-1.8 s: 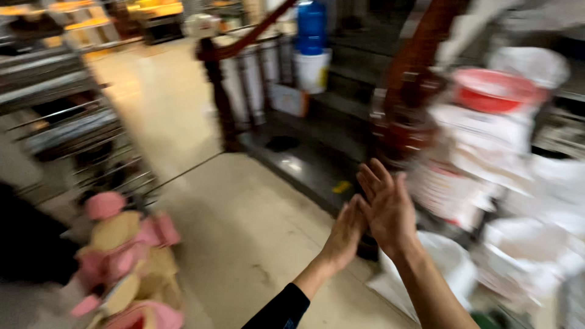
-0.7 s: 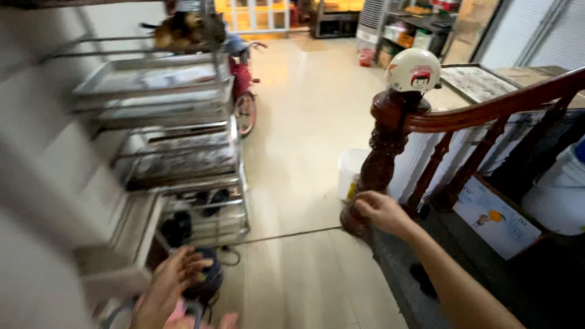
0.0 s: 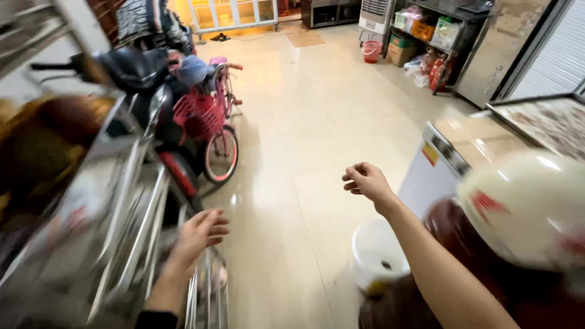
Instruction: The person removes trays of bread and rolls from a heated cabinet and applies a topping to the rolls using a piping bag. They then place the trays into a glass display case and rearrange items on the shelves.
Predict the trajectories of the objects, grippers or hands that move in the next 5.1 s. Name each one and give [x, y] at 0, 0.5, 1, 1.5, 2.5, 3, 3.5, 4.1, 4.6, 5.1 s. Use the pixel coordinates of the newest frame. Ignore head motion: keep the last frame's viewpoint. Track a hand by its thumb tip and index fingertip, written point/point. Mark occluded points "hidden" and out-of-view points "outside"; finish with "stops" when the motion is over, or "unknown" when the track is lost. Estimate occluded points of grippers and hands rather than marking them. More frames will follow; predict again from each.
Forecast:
left hand: [213, 215]/[222, 214] [246, 130]/[253, 133] [283, 79]/[287, 83] [311, 37]/[314, 41] [315, 2]/[316, 6] outside outside outside outside outside
right hand: [349, 168]/[349, 174] [372, 126]/[371, 131] [380, 70]/[379, 75] [384, 38]/[384, 42] outside/[357, 0] outside outside outside outside outside

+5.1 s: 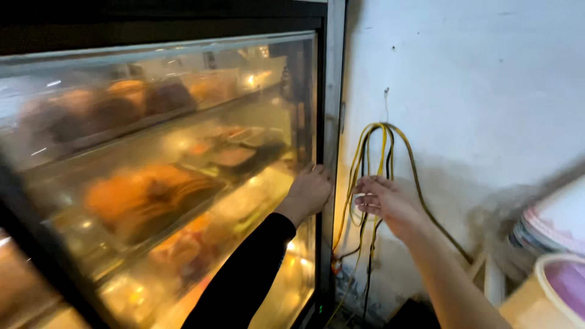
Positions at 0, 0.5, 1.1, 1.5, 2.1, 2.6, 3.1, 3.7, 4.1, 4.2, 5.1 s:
sliding glass cabinet door: [187, 174] [190, 171] [145, 211] [76, 255] [56, 262] [57, 254] [68, 247] [147, 221] [188, 197] [201, 192] [234, 182]
steel tray of sausage rolls: [151, 206] [151, 206] [151, 206] [151, 206] [195, 210] [202, 202] [282, 209] [462, 238] [471, 240] [473, 240] [489, 292]
sesame sausage roll: hidden hidden hidden hidden hidden hidden [266, 183] [421, 191] [443, 195] [447, 193] [469, 226]
left hand: [328, 194]/[327, 185] [339, 165]/[338, 159] [295, 221]/[291, 219] [235, 273]/[229, 272] [218, 305]/[213, 294] [202, 301]/[181, 275] [220, 313]/[200, 295] [277, 243]/[274, 229] [302, 215]/[304, 186] [311, 205]/[313, 176] [333, 194]/[324, 183]
right hand: [367, 179]/[360, 185] [365, 175]/[360, 181] [324, 182]/[317, 187] [227, 233]/[217, 229] [233, 209]/[229, 212] [252, 182]/[245, 187] [359, 175]/[349, 174] [542, 230]/[535, 235] [551, 258]/[543, 257] [556, 265]/[546, 265] outside

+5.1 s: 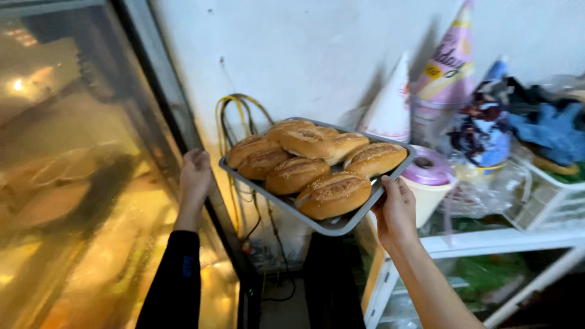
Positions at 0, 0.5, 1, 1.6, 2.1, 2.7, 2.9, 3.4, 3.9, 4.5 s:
steel tray of sausage rolls: [317, 172] [578, 261] hidden hidden hidden hidden outside outside outside outside
sesame sausage roll: [308, 142] [563, 194] hidden hidden hidden hidden outside outside outside outside
left hand: [204, 153]/[192, 146] [382, 163]/[403, 179] unknown
right hand: [386, 177]/[379, 178] outside unknown

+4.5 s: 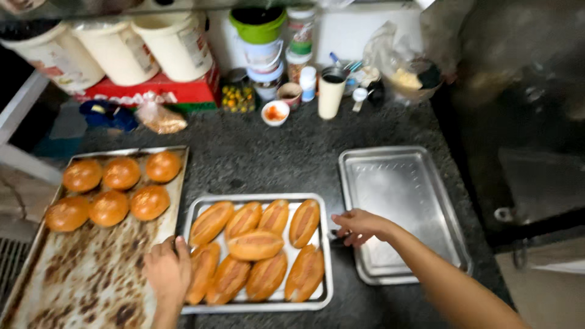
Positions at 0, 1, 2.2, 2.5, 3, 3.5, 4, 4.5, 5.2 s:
steel tray of sausage rolls: [256, 254] [299, 214] stops
sesame sausage roll: [255, 245] [255, 245] [255, 245] [255, 245] [255, 245] [255, 245] [293, 198] [302, 202] [295, 160]
piping bag of cream-coloured sauce: [405, 80] [388, 57] [227, 188] [223, 195] [218, 189] [220, 187] [192, 190] [202, 195] [225, 191]
left hand: [181, 240]/[173, 241] [326, 144]/[318, 133] [206, 160]/[228, 184] [188, 164]/[212, 189] [182, 154]/[209, 180] [189, 145]/[220, 155] [161, 159]/[199, 171] [180, 162]/[211, 173] [220, 152]/[234, 176]
right hand: [333, 217]/[341, 222] [394, 46]/[400, 30] [300, 161]/[293, 160] [280, 187]/[275, 187] [272, 184]/[270, 183] [269, 164]/[270, 166] [287, 203]/[281, 170] [302, 209]/[289, 175] [285, 166]/[291, 139]

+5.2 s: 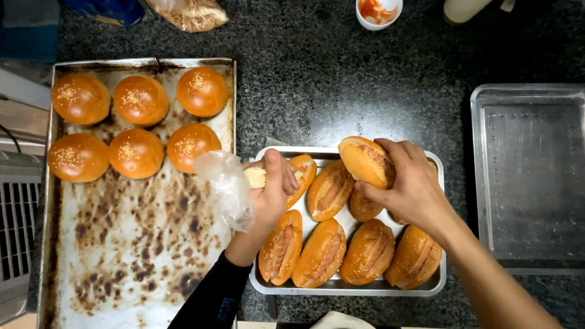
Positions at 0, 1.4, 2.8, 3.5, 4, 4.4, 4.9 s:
sesame sausage roll: [367, 162] [385, 168] [382, 162] [395, 167] [388, 171] [392, 173] [398, 181]
piping bag of cream-coloured sauce: [256, 178] [229, 183] [271, 194] [279, 181] [291, 183] [272, 180] [259, 195]
left hand: [272, 153]/[284, 191] [215, 157]/[249, 183] [292, 169]/[300, 198] [290, 155]/[313, 186] [311, 160]/[316, 192] [284, 151]/[299, 183] [266, 166]/[289, 195]
right hand: [361, 188]/[381, 142] [374, 190]/[400, 150] [371, 184]/[397, 143] [383, 186]/[409, 150] [380, 190]/[405, 154] [382, 195]/[412, 160] [389, 201]/[419, 166]

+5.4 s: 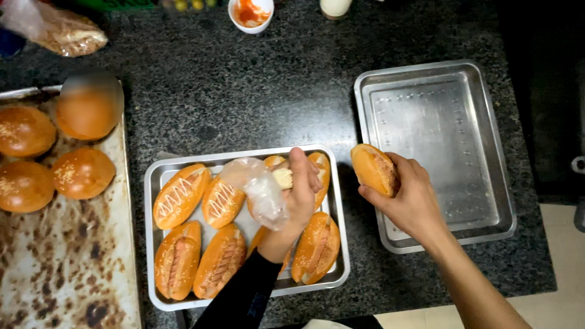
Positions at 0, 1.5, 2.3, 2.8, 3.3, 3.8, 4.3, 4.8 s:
sesame sausage roll: [375, 171] [359, 188] [334, 183] [334, 186] [334, 186] [341, 186] stops
piping bag of cream-coloured sauce: [282, 179] [211, 199] [206, 210] [187, 219] [183, 228] [199, 233] [223, 215] [236, 235]
left hand: [297, 153]/[311, 186] [190, 173]/[228, 194] [218, 180]/[240, 210] [188, 185]/[219, 211] [187, 202]/[216, 227] [201, 206]/[237, 228] [238, 185]/[251, 205] [256, 211]/[266, 235]
right hand: [363, 191]/[387, 155] [351, 210]/[369, 168] [328, 208]/[346, 161] [326, 212]/[349, 166] [328, 211]/[348, 165] [331, 211]/[354, 166] stops

